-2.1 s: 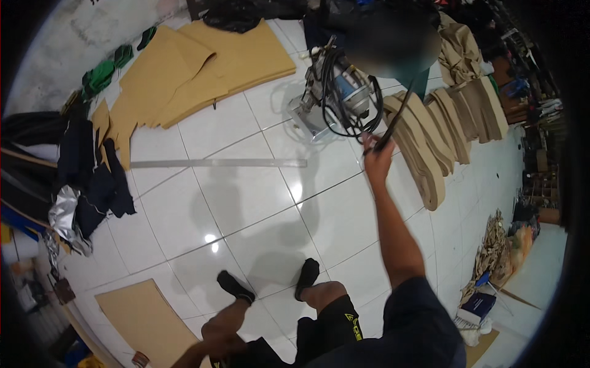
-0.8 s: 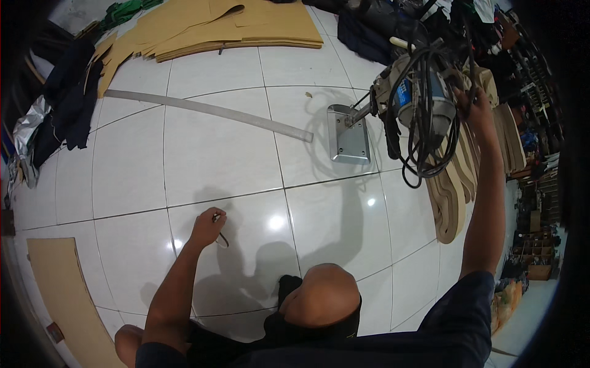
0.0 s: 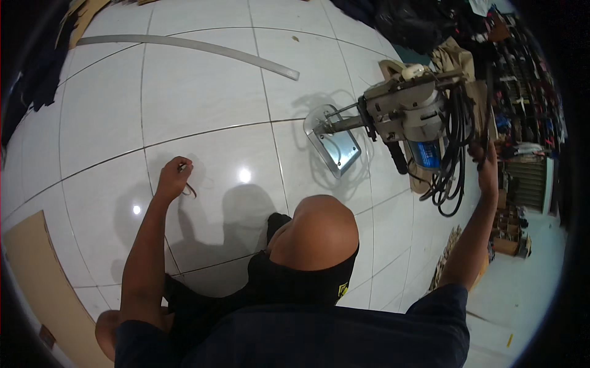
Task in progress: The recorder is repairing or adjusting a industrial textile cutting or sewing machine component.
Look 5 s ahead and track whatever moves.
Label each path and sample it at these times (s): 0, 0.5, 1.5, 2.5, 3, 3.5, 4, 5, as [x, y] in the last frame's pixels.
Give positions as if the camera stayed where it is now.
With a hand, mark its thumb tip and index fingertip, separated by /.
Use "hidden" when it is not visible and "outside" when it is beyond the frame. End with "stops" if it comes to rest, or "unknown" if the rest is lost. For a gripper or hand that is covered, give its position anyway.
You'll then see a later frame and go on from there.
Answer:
black tailor's scissors: [487, 129] [484, 130] [477, 90] [507, 116] [281, 189] [273, 176] [271, 180] [351, 199]
grey KM fabric cutting machine with coiled cord: [406, 115] [409, 122] [394, 103] [291, 94] stops
thin brown sharpening belt loop: [189, 187] [199, 187] [259, 213] [235, 186] [230, 185] [230, 204] [229, 204] [155, 193]
left hand: [192, 167]/[189, 165] [201, 166]/[201, 164] [261, 195]/[258, 195] [233, 167]/[231, 167] [226, 162]/[224, 163] [228, 179]/[225, 180] [226, 180]/[224, 181] [145, 187]/[150, 186]
right hand: [474, 142]/[475, 135] [475, 120]/[477, 115] [467, 79]/[460, 72] [507, 117]/[504, 90] [281, 213]/[286, 211] [266, 196]/[272, 196] [269, 202]/[279, 203] [350, 218]/[354, 213]

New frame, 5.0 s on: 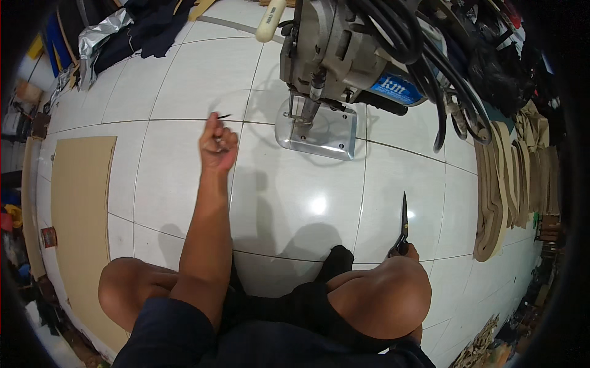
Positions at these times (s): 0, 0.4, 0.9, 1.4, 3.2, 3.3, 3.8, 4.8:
thin brown sharpening belt loop: [222, 124] [306, 199] [323, 203] [302, 119] [340, 216] [342, 213] [326, 187] [310, 118]
thin brown sharpening belt loop: hidden hidden [325, 213] [358, 219] hidden hidden [340, 197] [299, 221]
left hand: [216, 115]/[220, 117] [313, 202]/[306, 201] [340, 194]/[335, 190] [298, 97]/[297, 93] [348, 193]/[350, 193] [343, 187]/[347, 186] [332, 183]/[333, 174] [302, 104]/[309, 106]
right hand: [395, 252]/[402, 249] [361, 223]/[371, 203] [355, 199]/[354, 198] [380, 214]/[379, 213] [425, 276]/[423, 275] [426, 282]/[424, 280] [350, 202]/[354, 189] [316, 111]/[320, 112]

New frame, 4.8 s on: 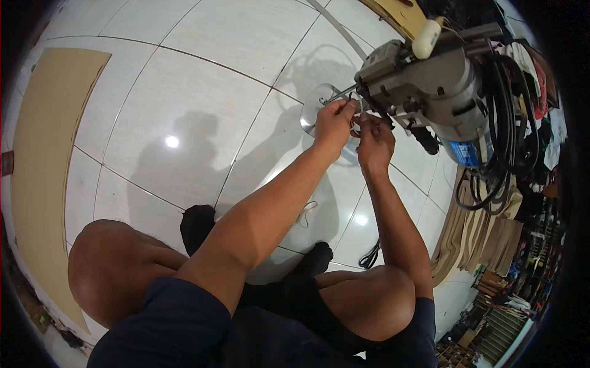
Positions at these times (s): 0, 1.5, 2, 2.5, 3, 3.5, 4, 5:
thin brown sharpening belt loop: [355, 118] [372, 113] [375, 117] [376, 122] [371, 122] [373, 124] [370, 117] [370, 102]
left hand: [355, 102]/[358, 106] [360, 98]/[364, 95] [363, 99]/[364, 92] [367, 102]/[366, 95] [363, 103]/[369, 100] [365, 101]/[365, 98] [375, 117]/[371, 118] [375, 111]/[374, 109]
right hand: [366, 115]/[364, 116] [377, 124]/[373, 116] [380, 129]/[370, 120] [383, 128]/[377, 128] [378, 128]/[376, 132] [377, 128]/[374, 132] [379, 132]/[372, 140] [410, 136]/[425, 128]

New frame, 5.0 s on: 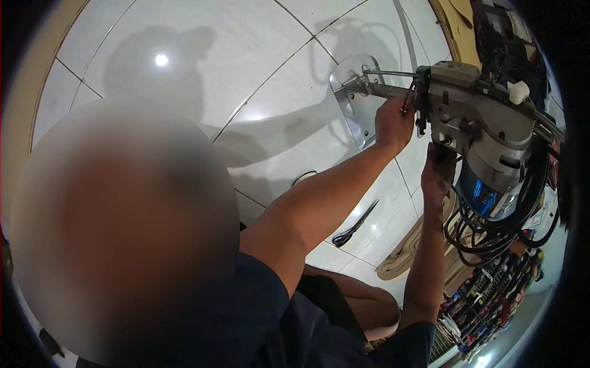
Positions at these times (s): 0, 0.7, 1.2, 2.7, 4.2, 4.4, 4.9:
left hand: [411, 108]/[410, 104] [416, 109]/[415, 100] [414, 110]/[415, 99] [416, 117]/[416, 102] [408, 100]/[410, 87] [410, 94]/[411, 83] [412, 91]/[409, 82]
right hand: [430, 145]/[444, 143] [430, 142]/[441, 145] [427, 143]/[440, 144] [427, 141]/[447, 142] [411, 125]/[415, 120] [410, 120]/[415, 120] [406, 123]/[414, 121]

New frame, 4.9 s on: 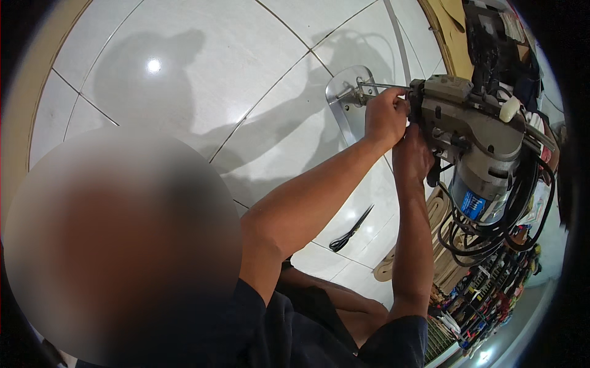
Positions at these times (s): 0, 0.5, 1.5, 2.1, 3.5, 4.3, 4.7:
left hand: [406, 104]/[403, 95] [411, 124]/[404, 113] [415, 121]/[417, 114] [405, 132]/[404, 123] [408, 136]/[410, 132] [405, 130]/[406, 127] [407, 132]/[407, 127]
right hand: [400, 133]/[408, 131] [399, 158]/[410, 148] [421, 158]/[434, 163] [414, 162]/[438, 160] [411, 143]/[430, 144] [411, 140]/[433, 141] [411, 137]/[438, 144]

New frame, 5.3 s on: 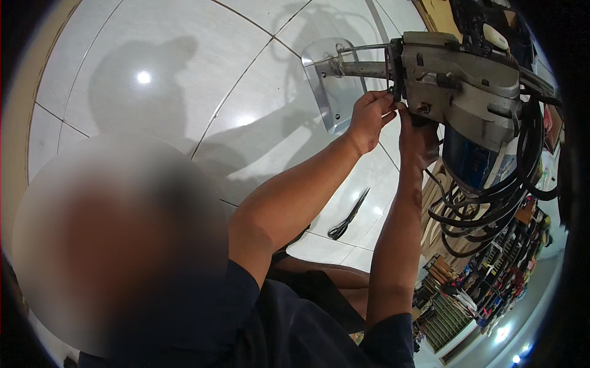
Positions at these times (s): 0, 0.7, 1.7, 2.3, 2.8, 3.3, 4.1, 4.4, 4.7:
left hand: [390, 97]/[390, 95] [391, 99]/[395, 97] [384, 87]/[385, 78] [397, 100]/[402, 95] [392, 103]/[395, 94] [390, 83]/[389, 82] [389, 84]/[390, 90] [390, 79]/[390, 81] [389, 84]/[389, 86]

